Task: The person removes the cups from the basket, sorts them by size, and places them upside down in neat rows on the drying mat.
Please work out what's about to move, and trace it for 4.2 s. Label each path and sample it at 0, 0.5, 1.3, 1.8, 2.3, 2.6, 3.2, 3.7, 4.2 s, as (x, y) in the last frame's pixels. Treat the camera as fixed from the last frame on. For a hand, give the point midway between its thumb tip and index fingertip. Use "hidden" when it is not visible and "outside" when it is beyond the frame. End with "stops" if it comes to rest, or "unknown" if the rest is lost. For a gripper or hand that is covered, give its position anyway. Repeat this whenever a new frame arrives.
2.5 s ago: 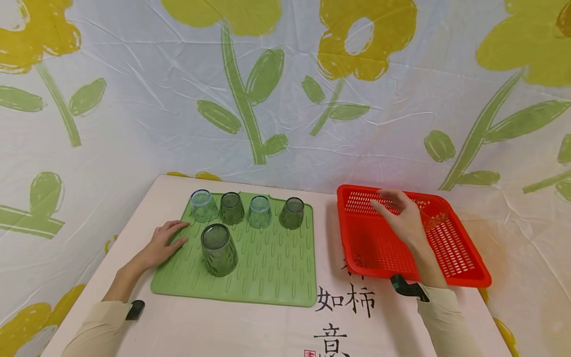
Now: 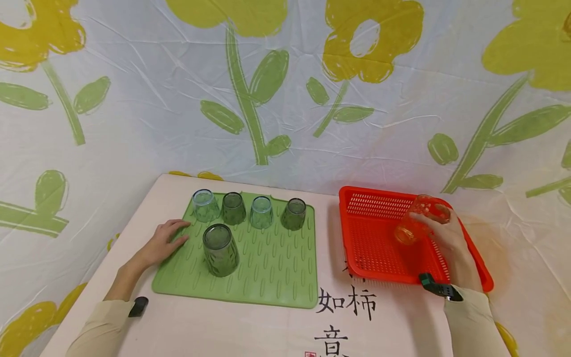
tall amber glass cup: (419, 221) (416, 218) (407, 216) (386, 216) (360, 218) (343, 223) (315, 231) (301, 237) (300, 240)
left hand: (188, 232) (191, 220) (209, 201) (236, 202) (261, 211) (276, 218) (294, 237) (296, 246) (287, 245)
right hand: (429, 209) (426, 205) (415, 202) (391, 202) (364, 206) (347, 211) (319, 220) (310, 226) (317, 231)

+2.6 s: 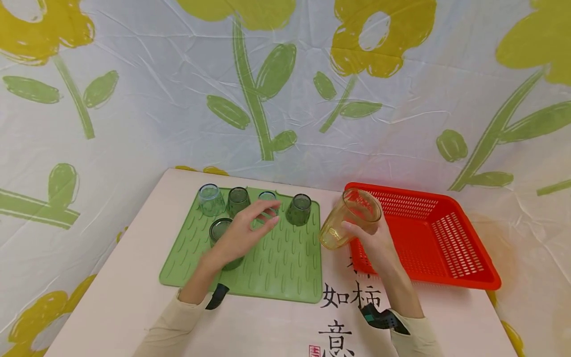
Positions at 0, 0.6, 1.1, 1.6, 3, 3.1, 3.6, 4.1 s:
tall amber glass cup: (349, 219) (320, 228) (306, 233) (305, 236) (288, 246) stops
left hand: (282, 214) (300, 233) (301, 242) (292, 241) (297, 240) (296, 240) (293, 235) (287, 228)
right hand: (353, 207) (324, 217) (315, 222) (322, 228) (282, 251) (281, 250) (282, 248) (293, 245)

